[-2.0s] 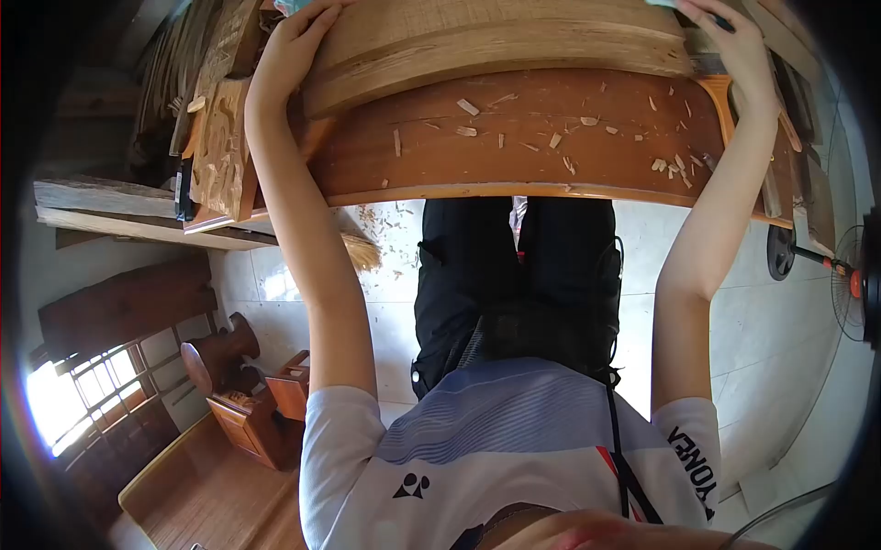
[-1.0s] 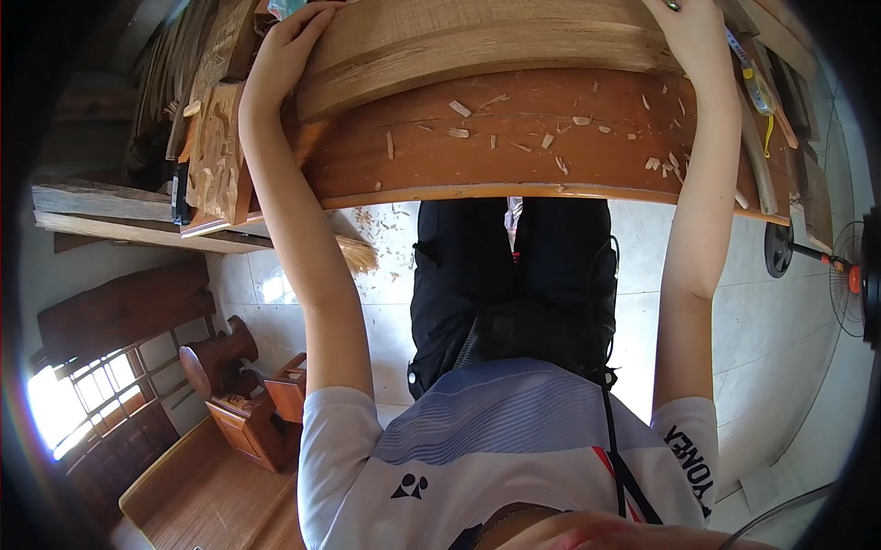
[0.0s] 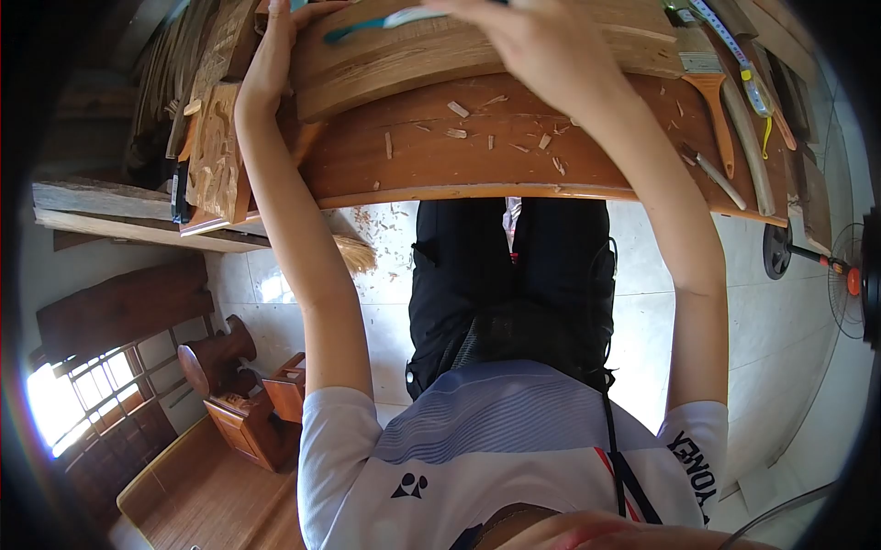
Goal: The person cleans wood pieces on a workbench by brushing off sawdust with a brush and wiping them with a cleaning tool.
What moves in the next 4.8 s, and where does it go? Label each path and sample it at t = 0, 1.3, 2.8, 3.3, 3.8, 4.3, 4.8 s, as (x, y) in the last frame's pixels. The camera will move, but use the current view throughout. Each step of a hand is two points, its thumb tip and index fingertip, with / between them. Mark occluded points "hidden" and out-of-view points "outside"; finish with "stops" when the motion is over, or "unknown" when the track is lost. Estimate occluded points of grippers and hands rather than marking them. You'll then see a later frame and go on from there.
long wooden plank: (482, 39) (471, 38) (476, 31) (469, 20) (474, 3) outside outside
teal and white toothbrush: (416, 14) (425, 23) (613, 32) (520, 118) (519, 97) (645, 81) outside
left hand: outside/(348, 4) outside/(341, 3) (368, 110)/(369, 9) (355, 93)/(363, 9) (262, 101)/(326, 4) (314, 47)/(316, 4) (335, 27)/(320, 7)
right hand: (476, 16)/outside (494, 18)/outside outside (478, 53)/outside (481, 19)/outside outside outside/(524, 9)

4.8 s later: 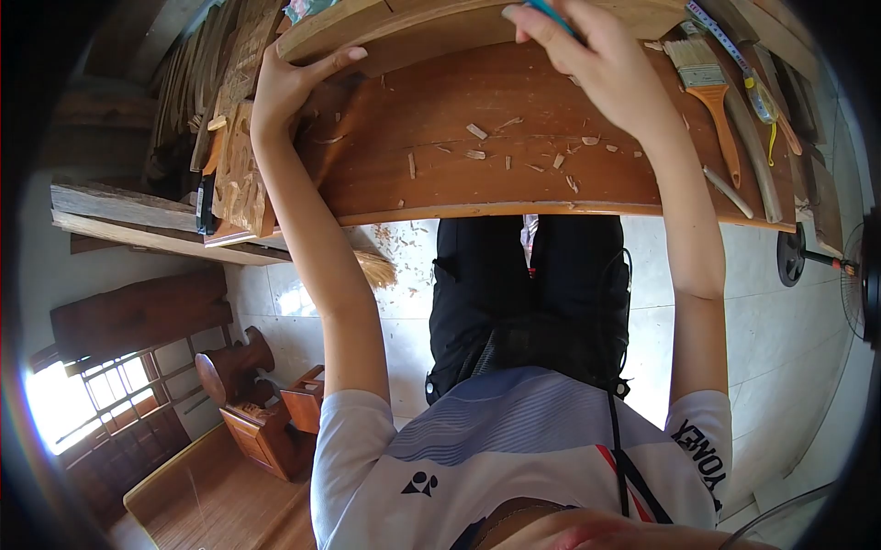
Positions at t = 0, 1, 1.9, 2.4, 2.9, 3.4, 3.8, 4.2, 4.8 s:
long wooden plank: (475, 19) (476, 16) (473, 14) (487, 8) (483, 10) (480, 9) (484, 8) stops
teal and white toothbrush: (534, 4) (355, 40) outside outside outside (666, 4) (701, 21) (728, 38) (759, 61)
right hand: (519, 12)/(534, 35) (408, 54)/(357, 14) (528, 15)/outside outside outside outside (690, 6)/outside (694, 12)/outside (751, 42)/(731, 16)

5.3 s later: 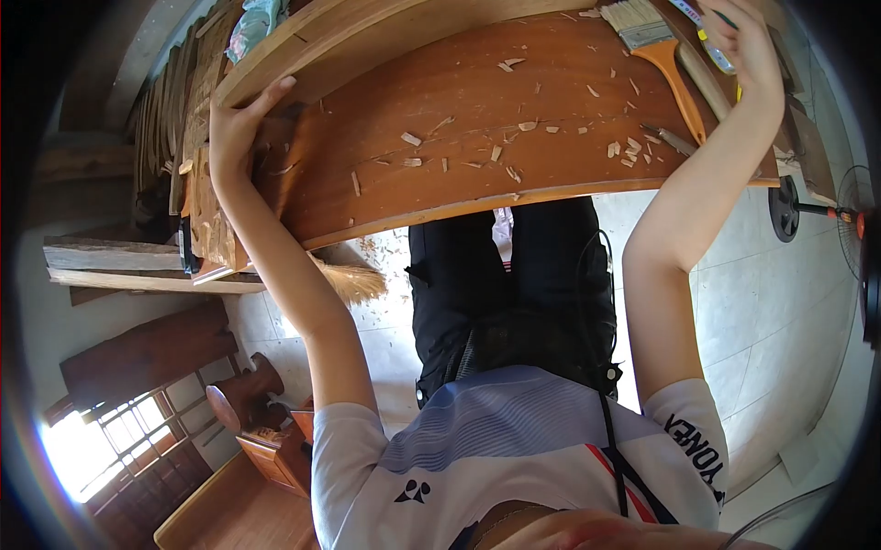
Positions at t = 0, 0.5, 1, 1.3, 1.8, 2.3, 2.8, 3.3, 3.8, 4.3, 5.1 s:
long wooden plank: (410, 18) (402, 26) (394, 27) (395, 31) (389, 41) (388, 45) (389, 42) (388, 47) (390, 47) stops
teal and white toothbrush: (716, 11) (726, 18) (733, 15) outside (384, 26) (371, 34) (451, 13) (339, 57) (341, 47) (353, 40) (371, 29)
right hand: outside outside outside outside (424, 9)/outside (411, 28)/(381, 10) (391, 23)/outside (379, 47)/(352, 29) (386, 34)/(345, 16) (404, 10)/outside (406, 23)/(383, 6)

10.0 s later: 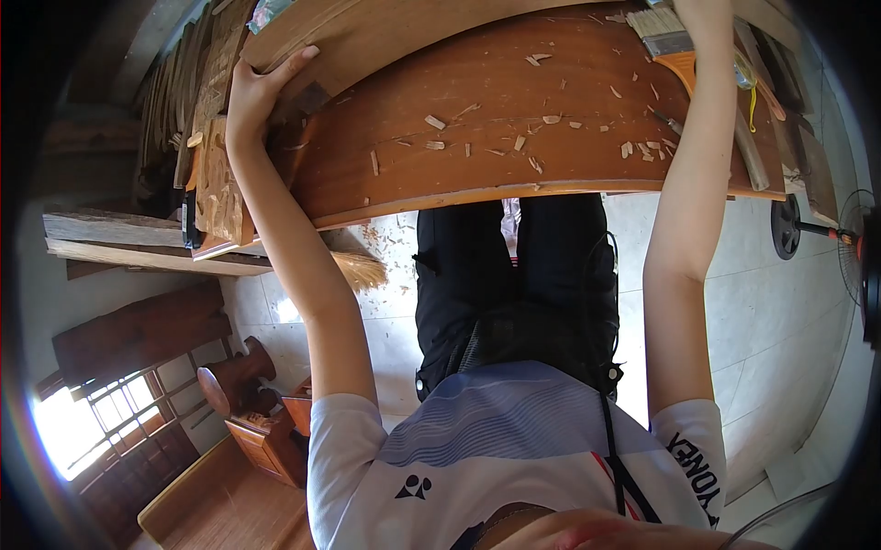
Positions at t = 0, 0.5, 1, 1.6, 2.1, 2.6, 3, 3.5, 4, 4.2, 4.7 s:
teal and white toothbrush: hidden hidden hidden hidden hidden hidden hidden hidden hidden (450, 1) (408, 33)
left hand: (313, 51)/(293, 43) (312, 53)/(294, 45) (314, 53)/(294, 44) (313, 53)/(295, 45) (312, 52)/(295, 44) (313, 51)/(294, 45) (313, 52)/(295, 46) (313, 50)/(295, 45) (237, 32)/(267, 23) stops
right hand: outside outside outside outside outside outside outside outside outside outside (451, 30)/(426, 14)

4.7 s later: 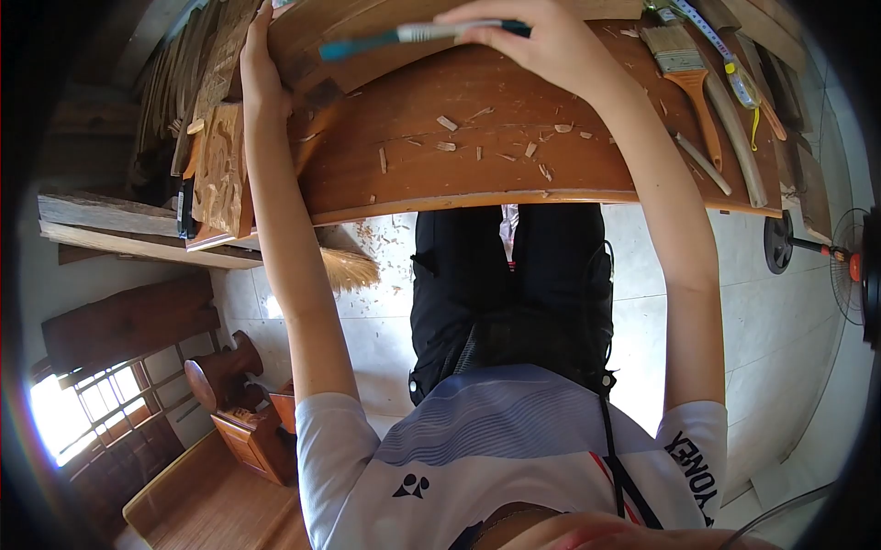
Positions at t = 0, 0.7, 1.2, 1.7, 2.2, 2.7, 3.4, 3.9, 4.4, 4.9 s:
teal and white toothbrush: (429, 32) (415, 48) (411, 31) (431, 50) (439, 12) (455, 26) (466, 37) (386, 7) (485, 27) hidden
right hand: (473, 32)/(449, 14) (450, 42)/(431, 32) (456, 29)/(433, 15) (472, 37)/(447, 30) (483, 7)/outside (505, 16)/(471, 5) (511, 26)/(475, 16) outside (531, 19)/(496, 8) outside

